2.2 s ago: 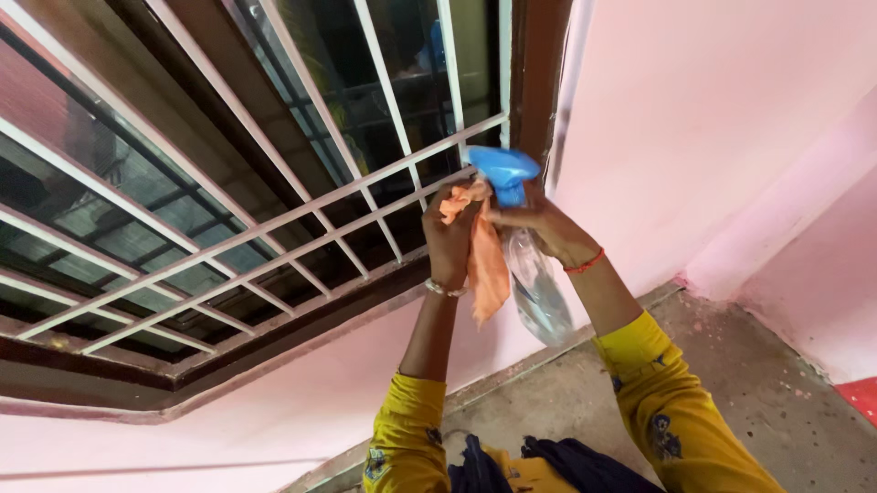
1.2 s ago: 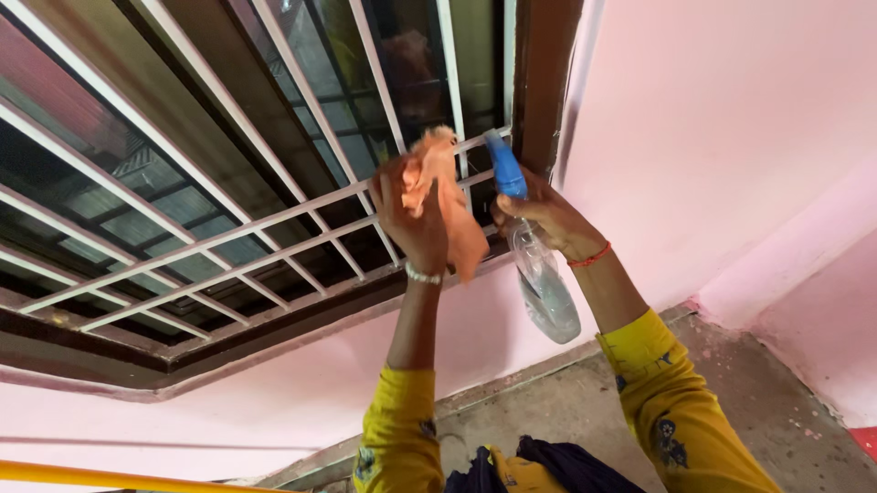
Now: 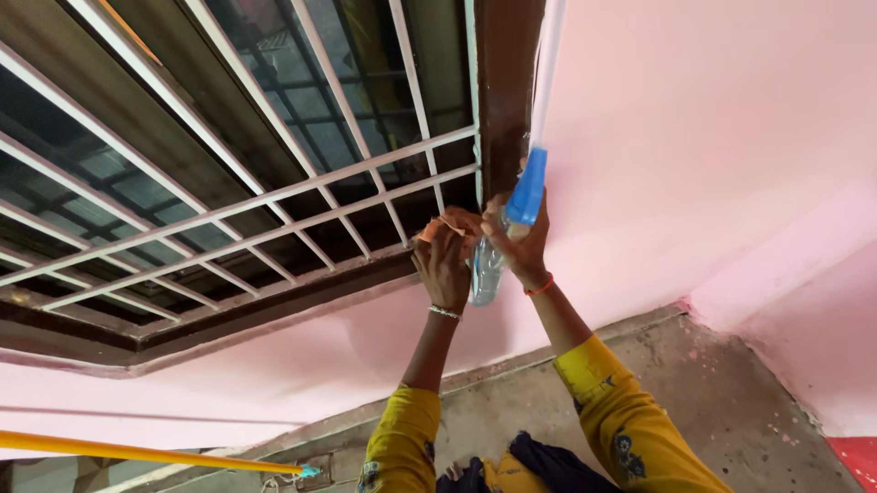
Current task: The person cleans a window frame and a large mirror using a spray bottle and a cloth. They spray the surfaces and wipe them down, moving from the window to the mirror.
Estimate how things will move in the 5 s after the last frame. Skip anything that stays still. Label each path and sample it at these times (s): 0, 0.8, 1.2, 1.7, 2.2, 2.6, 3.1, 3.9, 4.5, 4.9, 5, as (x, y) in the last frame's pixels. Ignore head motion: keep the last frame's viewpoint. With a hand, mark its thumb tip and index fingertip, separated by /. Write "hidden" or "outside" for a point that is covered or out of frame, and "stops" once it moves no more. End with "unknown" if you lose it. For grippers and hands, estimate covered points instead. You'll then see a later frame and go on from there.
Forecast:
clear spray bottle with blue trigger head: (502, 236) (515, 225) (505, 223) (512, 242) (503, 287) (488, 286) (530, 286) (564, 291) (566, 287) (572, 280) (572, 281)
orange cloth: (447, 231) (455, 219) (433, 185) (440, 207) (437, 247) (425, 261) (467, 161) (489, 125) (490, 201) (495, 168) (497, 203)
left hand: (459, 252)/(461, 232) (459, 236)/(471, 214) (418, 189)/(424, 161) (433, 231)/(435, 203) (421, 263)/(425, 239) (413, 272)/(410, 250) (459, 178)/(470, 146) (486, 140)/(499, 115) (492, 205)/(508, 189) (503, 167)/(517, 156) (516, 218)/(514, 200)
right hand: (482, 224)/(521, 166) (493, 215)/(512, 160) (482, 216)/(492, 170) (490, 250)/(486, 192) (489, 273)/(480, 232) (475, 258)/(466, 232) (531, 258)/(519, 213) (545, 275)/(541, 235) (547, 272)/(536, 235) (557, 267)/(546, 228) (557, 267)/(544, 233)

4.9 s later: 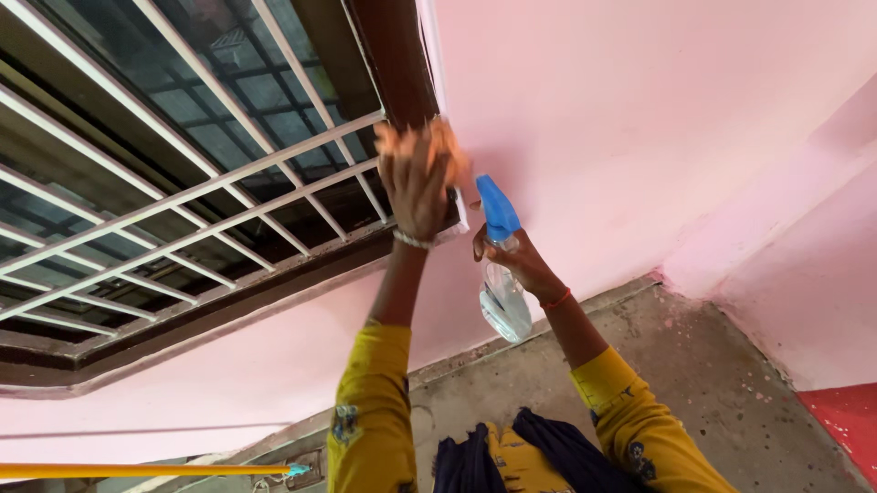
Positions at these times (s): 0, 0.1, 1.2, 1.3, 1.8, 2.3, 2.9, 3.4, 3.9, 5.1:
clear spray bottle with blue trigger head: (502, 263) (503, 263) (490, 279) (487, 283) (425, 307) (392, 321) (404, 327) (470, 284) (489, 272) (492, 269)
orange cloth: (423, 153) (434, 189) (425, 209) (414, 199) (332, 283) (319, 292) (305, 307) (343, 293) (364, 283) (317, 275)
left hand: (433, 151)/(443, 139) (456, 203)/(450, 185) (429, 231)/(444, 208) (415, 218)/(422, 194) (342, 306)/(339, 280) (342, 312)/(330, 287) (328, 321)/(309, 298) (359, 306)/(351, 282) (375, 299)/(364, 278) (330, 271)/(317, 260)
right hand: (483, 251)/(475, 211) (484, 250)/(475, 216) (467, 266)/(463, 254) (460, 270)/(458, 257) (388, 307)/(378, 268) (356, 319)/(349, 281) (374, 322)/(354, 300) (433, 255)/(423, 267) (450, 243)/(442, 256) (466, 253)/(441, 243)

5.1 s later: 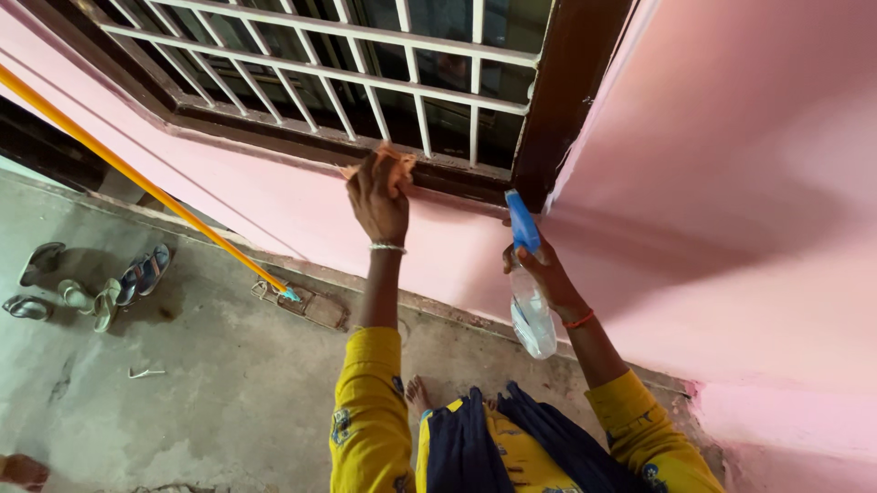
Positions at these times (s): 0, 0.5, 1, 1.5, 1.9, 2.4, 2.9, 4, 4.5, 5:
clear spray bottle with blue trigger head: (528, 277) (514, 265) (525, 268) (530, 271) (530, 277) (512, 262) (477, 248) (388, 227) stops
orange cloth: (382, 168) (458, 189) (447, 206) (400, 196) (478, 212) (371, 180) (382, 168) (297, 150) (346, 184) (283, 172)
left hand: (395, 173)/(390, 156) (464, 205)/(468, 176) (456, 221)/(468, 196) (411, 207)/(410, 192) (491, 233)/(495, 212) (379, 183)/(377, 168) (390, 177)/(394, 155) (310, 156)/(304, 134) (362, 194)/(360, 179) (297, 166)/(293, 156)
right hand: (515, 247)/(503, 220) (505, 225)/(489, 212) (505, 238)/(502, 212) (502, 240)/(500, 213) (503, 247)/(501, 221) (490, 234)/(486, 208) (452, 219)/(455, 193) (360, 200)/(374, 169) (372, 202)/(387, 173) (370, 204)/(382, 177)

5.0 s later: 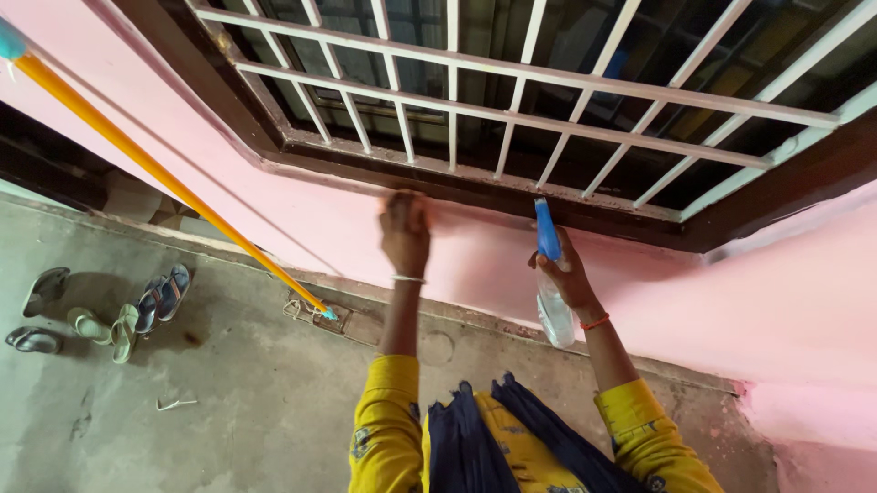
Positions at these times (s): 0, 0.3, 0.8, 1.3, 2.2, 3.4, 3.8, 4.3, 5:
clear spray bottle with blue trigger head: (552, 277) (554, 275) (561, 279) (568, 280) (571, 281) (461, 259) (459, 251) (456, 251) (449, 250)
orange cloth: (404, 210) (400, 205) (498, 227) (460, 223) (454, 221) (401, 210) (382, 210) (346, 199) (325, 195)
left hand: (419, 203)/(414, 192) (414, 206)/(409, 193) (506, 235)/(513, 218) (471, 215)/(471, 202) (457, 213)/(457, 202) (407, 207)/(401, 194) (387, 199)/(386, 188) (347, 190)/(345, 181) (332, 189)/(329, 177)
right hand: (532, 251)/(534, 218) (536, 251)/(540, 213) (536, 256)/(538, 218) (536, 260)/(538, 219) (537, 265)/(538, 221) (430, 243)/(433, 206) (433, 232)/(440, 193) stops

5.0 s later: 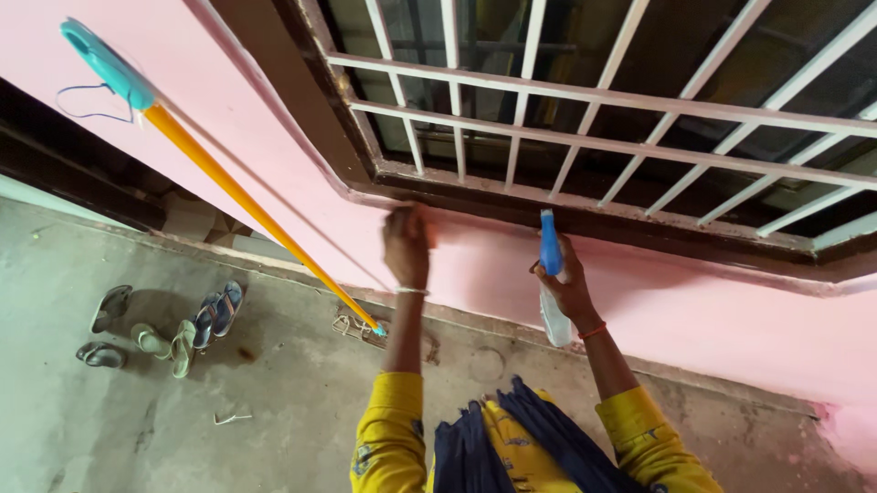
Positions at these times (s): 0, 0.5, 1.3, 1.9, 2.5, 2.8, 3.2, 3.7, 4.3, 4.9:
orange cloth: (414, 225) (520, 233) (517, 235) (409, 216) (507, 248) (421, 216) (520, 242) (420, 219) (511, 243) (412, 225)
left hand: (420, 219)/(417, 207) (531, 252)/(523, 226) (525, 249)/(520, 226) (411, 207)/(396, 192) (495, 233)/(495, 216) (418, 216)/(407, 196) (526, 254)/(521, 226) (419, 209)/(407, 199) (513, 239)/(506, 224) (390, 205)/(379, 198)

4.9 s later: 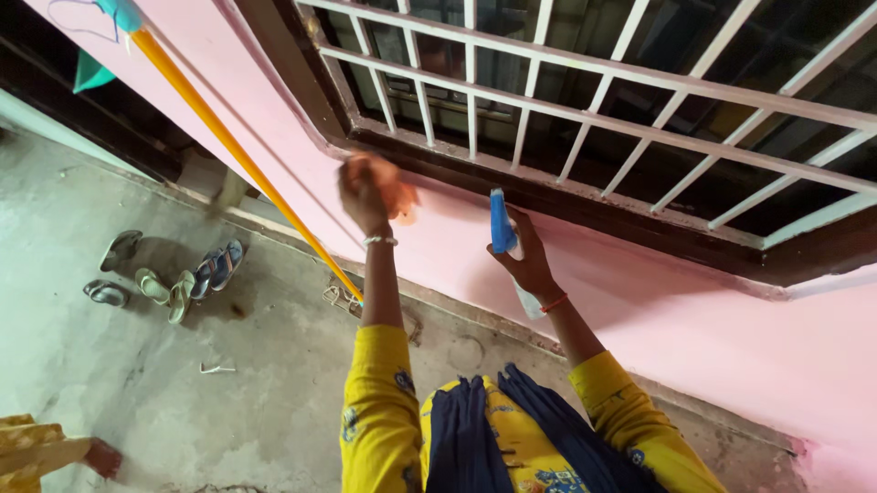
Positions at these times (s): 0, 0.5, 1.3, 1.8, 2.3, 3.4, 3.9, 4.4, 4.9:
orange cloth: (385, 186) (447, 190) (452, 195) (413, 180) (460, 203) (471, 203) (426, 187) (457, 207) (425, 187)
left hand: (365, 163)/(357, 156) (482, 211)/(465, 187) (469, 198)/(459, 178) (422, 174)/(420, 165) (483, 214)/(486, 197) (475, 214)/(479, 196) (435, 187)/(431, 174) (468, 203)/(469, 195) (434, 185)/(430, 172)

